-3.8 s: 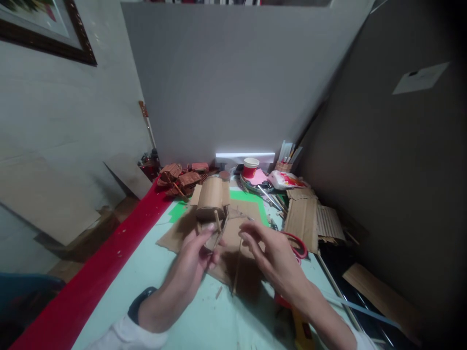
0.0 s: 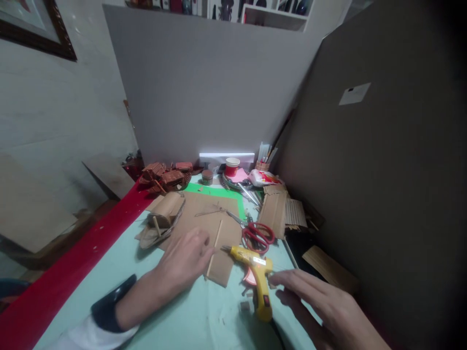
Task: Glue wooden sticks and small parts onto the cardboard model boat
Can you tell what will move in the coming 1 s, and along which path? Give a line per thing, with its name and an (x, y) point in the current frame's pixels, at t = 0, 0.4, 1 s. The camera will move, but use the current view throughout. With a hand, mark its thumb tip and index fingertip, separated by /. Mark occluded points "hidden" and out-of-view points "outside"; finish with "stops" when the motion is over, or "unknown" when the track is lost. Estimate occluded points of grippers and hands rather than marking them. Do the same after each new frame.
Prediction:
thin wooden stick: (215, 249) (216, 238) (223, 240)
right hand: (285, 298)/(266, 290) (290, 278)/(276, 280) (257, 253)/(247, 232)

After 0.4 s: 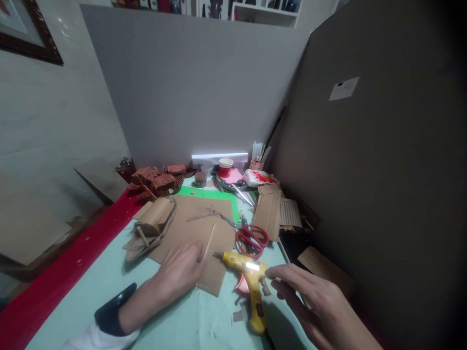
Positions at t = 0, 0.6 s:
right hand: (282, 287)/(267, 289) (246, 262)/(234, 240)

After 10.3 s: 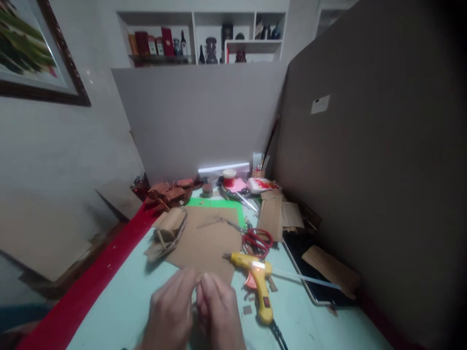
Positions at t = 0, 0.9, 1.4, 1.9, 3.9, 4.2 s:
thin wooden stick: hidden hidden hidden (195, 295) (228, 240) (218, 257)
left hand: (193, 285)/(198, 305) (185, 317)/(177, 341) unknown
right hand: (203, 273)/(199, 309) (208, 322)/(207, 340) unknown

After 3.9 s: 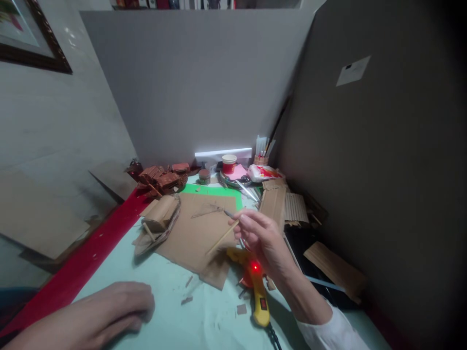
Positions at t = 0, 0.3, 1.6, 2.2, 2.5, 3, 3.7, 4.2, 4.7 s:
thin wooden stick: (223, 238) (210, 259) (190, 237) (180, 231) (180, 232) (186, 235) (189, 238) (189, 236) (191, 222)
yellow hot glue gun: (253, 274) (253, 274) (253, 274) (248, 267) (213, 251) (211, 261) stops
red-handled scissors: (235, 220) (235, 220) (235, 220) (235, 220) (235, 220) (248, 233) (225, 223) stops
black glue pen: hidden hidden hidden hidden hidden hidden (247, 221) (256, 230) (234, 215)
right hand: (241, 215)/(235, 218) (226, 230)/(222, 232) (280, 234)/(275, 241) (246, 286)/(252, 277) (210, 267)/(214, 262) (267, 248)/(266, 238) (241, 241)/(240, 232) (261, 241)/(260, 244) (226, 230)/(224, 229)

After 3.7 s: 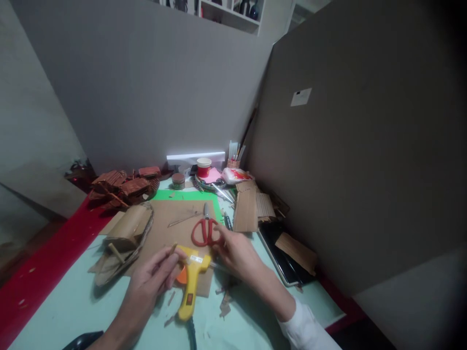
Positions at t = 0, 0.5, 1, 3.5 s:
thin wooden stick: (171, 250) (171, 248) (174, 232) (160, 236)
black glue pen: (228, 224) (236, 231) (220, 219) (173, 242)
left hand: (180, 251)/(183, 256) (181, 251)/(183, 255) (187, 231)/(194, 233) (177, 227)/(179, 246)
right hand: (223, 244)/(221, 235) (241, 240)/(240, 243) (214, 236)/(210, 234) (235, 249)/(221, 240)

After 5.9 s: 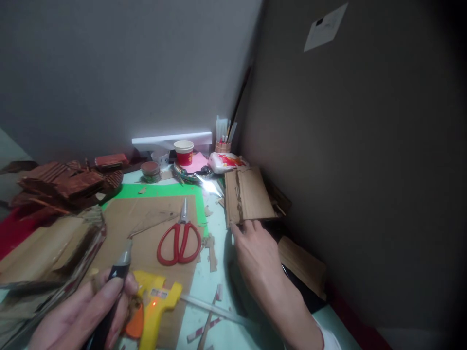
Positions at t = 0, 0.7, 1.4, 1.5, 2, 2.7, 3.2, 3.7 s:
thin wooden stick: hidden (111, 304) (129, 327) (131, 330) (144, 337) hidden hidden (135, 333)
black glue pen: hidden (125, 312) (144, 327) (145, 329) (159, 337) (161, 336) (162, 324) (152, 340)
black and orange pen cap: hidden (213, 244) (182, 284) (185, 267) (194, 264) (175, 296) (171, 293) (168, 305)
right hand: (245, 237)/(236, 232) (214, 247)/(214, 248) (179, 293)/(165, 281) (185, 276)/(175, 266) (195, 259)/(195, 247) (180, 282)/(179, 273) (164, 289)/(167, 291) (161, 304)/(164, 301)

